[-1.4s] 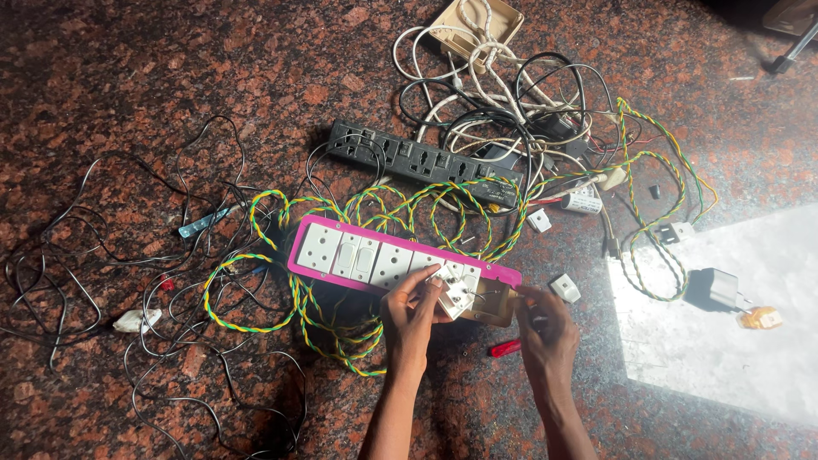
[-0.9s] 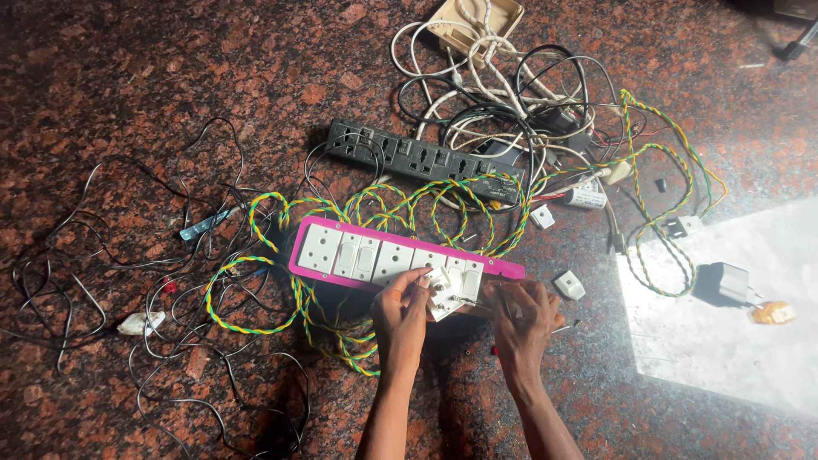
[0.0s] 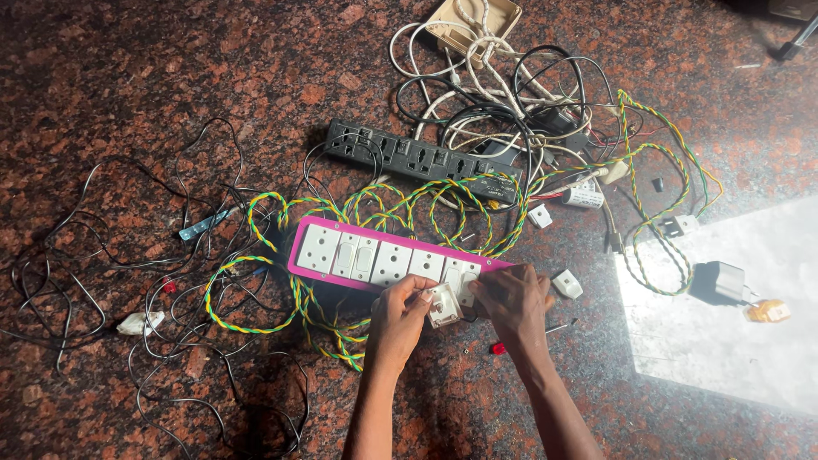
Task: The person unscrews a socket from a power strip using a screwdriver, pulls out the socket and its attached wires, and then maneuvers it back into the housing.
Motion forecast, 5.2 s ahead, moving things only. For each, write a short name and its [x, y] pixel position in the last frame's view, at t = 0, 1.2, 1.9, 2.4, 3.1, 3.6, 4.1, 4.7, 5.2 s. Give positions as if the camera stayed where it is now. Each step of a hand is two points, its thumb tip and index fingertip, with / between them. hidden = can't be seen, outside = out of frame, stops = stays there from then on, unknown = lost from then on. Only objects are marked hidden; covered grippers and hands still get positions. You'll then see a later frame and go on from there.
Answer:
white socket module: [442, 305] [462, 287] [448, 284] [448, 280] [453, 279] [456, 280] stops
left hand: [431, 294]/[433, 289] [460, 296]/[454, 269] [432, 275]/[440, 269] [438, 277]/[442, 265] [446, 280]/[447, 262] [452, 284]/[455, 266] [457, 286]/[455, 266] stops
right hand: [472, 289]/[485, 279] [501, 267]/[509, 256] [518, 276]/[524, 257] [581, 324]/[582, 311] [488, 305]/[488, 295] [476, 300]/[476, 292] [479, 303]/[480, 291] [479, 303]/[477, 292] [481, 300]/[484, 289]

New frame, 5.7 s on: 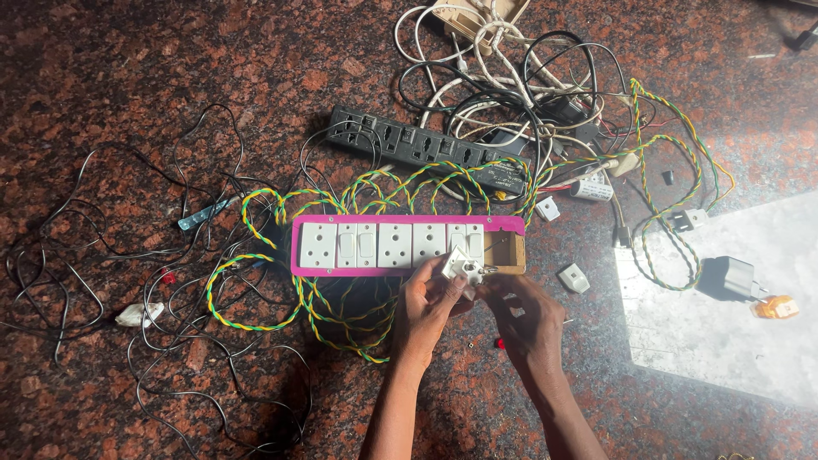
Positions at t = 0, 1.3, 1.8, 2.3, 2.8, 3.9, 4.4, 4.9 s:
red-handled screwdriver: [504, 342] hidden [558, 325] [523, 301] [517, 300] [507, 300] [498, 287] [511, 275]
left hand: [467, 278]/[460, 258] [452, 270]/[457, 258] stops
right hand: [482, 293]/[488, 281] [515, 320]/[535, 324] [581, 325]/[564, 302] [546, 306]/[537, 295] [548, 307]/[540, 290] [521, 307]/[517, 288] [517, 288]/[545, 258] [556, 269]/[565, 245]

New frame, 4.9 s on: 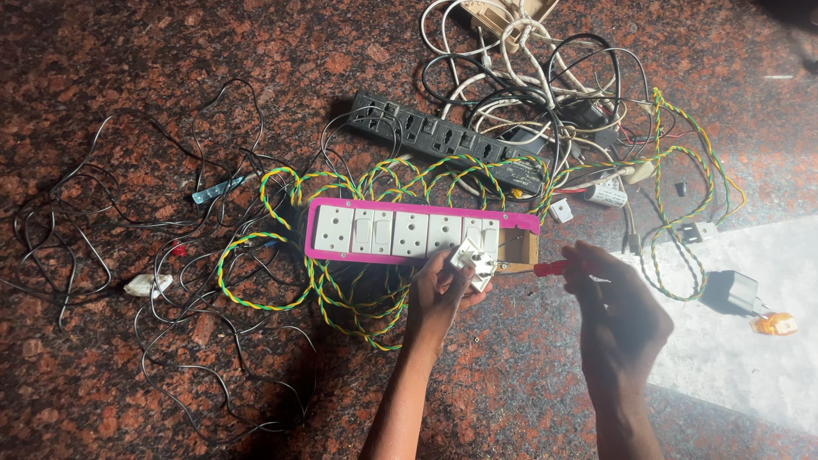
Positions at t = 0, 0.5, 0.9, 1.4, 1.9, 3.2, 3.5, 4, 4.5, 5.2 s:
red-handled screwdriver: [544, 268] [545, 267] [545, 272] [542, 272] [536, 273] [530, 276] [521, 278] [523, 266] [550, 274] [550, 267]
right hand: [575, 269]/[584, 246] [580, 260]/[591, 246] [578, 266]/[591, 254] [571, 265]/[585, 253] [564, 268]/[579, 253] [555, 280]/[563, 256] [548, 278]/[542, 262] [545, 274]/[547, 249] [584, 290]/[584, 270] [575, 276]/[578, 255]

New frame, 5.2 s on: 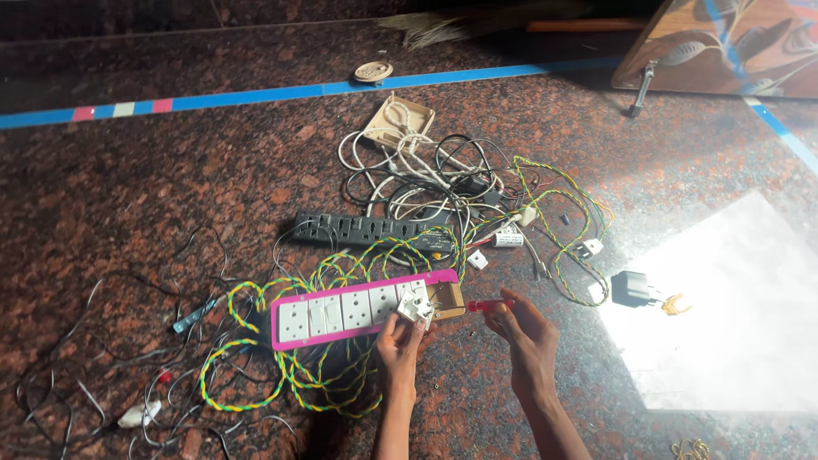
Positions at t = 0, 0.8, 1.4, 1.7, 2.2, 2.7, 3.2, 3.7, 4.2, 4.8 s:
red-handled screwdriver: [481, 305] [485, 309] [479, 309] [476, 309] [471, 310] [468, 322] [475, 346] [483, 328] [467, 338] [467, 339]
right hand: [500, 307]/[501, 291] [508, 308]/[508, 295] [502, 308]/[503, 293] [494, 311]/[496, 287] [489, 312]/[486, 288] [493, 315]/[484, 306] [485, 350]/[487, 344] [497, 338]/[487, 321] [481, 348]/[467, 339] [479, 345]/[467, 337]

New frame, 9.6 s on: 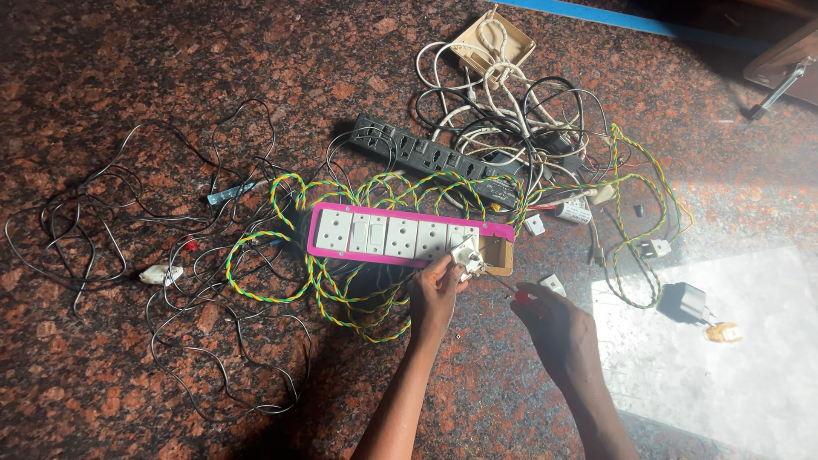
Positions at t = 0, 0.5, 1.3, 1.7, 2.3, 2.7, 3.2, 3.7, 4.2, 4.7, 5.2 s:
red-handled screwdriver: [523, 296] [516, 297] [510, 303] [520, 298] [519, 298] [514, 297] [510, 301] stops
right hand: [519, 307]/[521, 285] [519, 304]/[513, 290] [512, 313]/[510, 294] [523, 305]/[525, 293] [520, 307]/[520, 293] [528, 306]/[515, 291] [520, 310]/[514, 300] [508, 321]/[508, 304] [521, 321]/[503, 299] [515, 319]/[509, 299] [514, 314]/[508, 300]

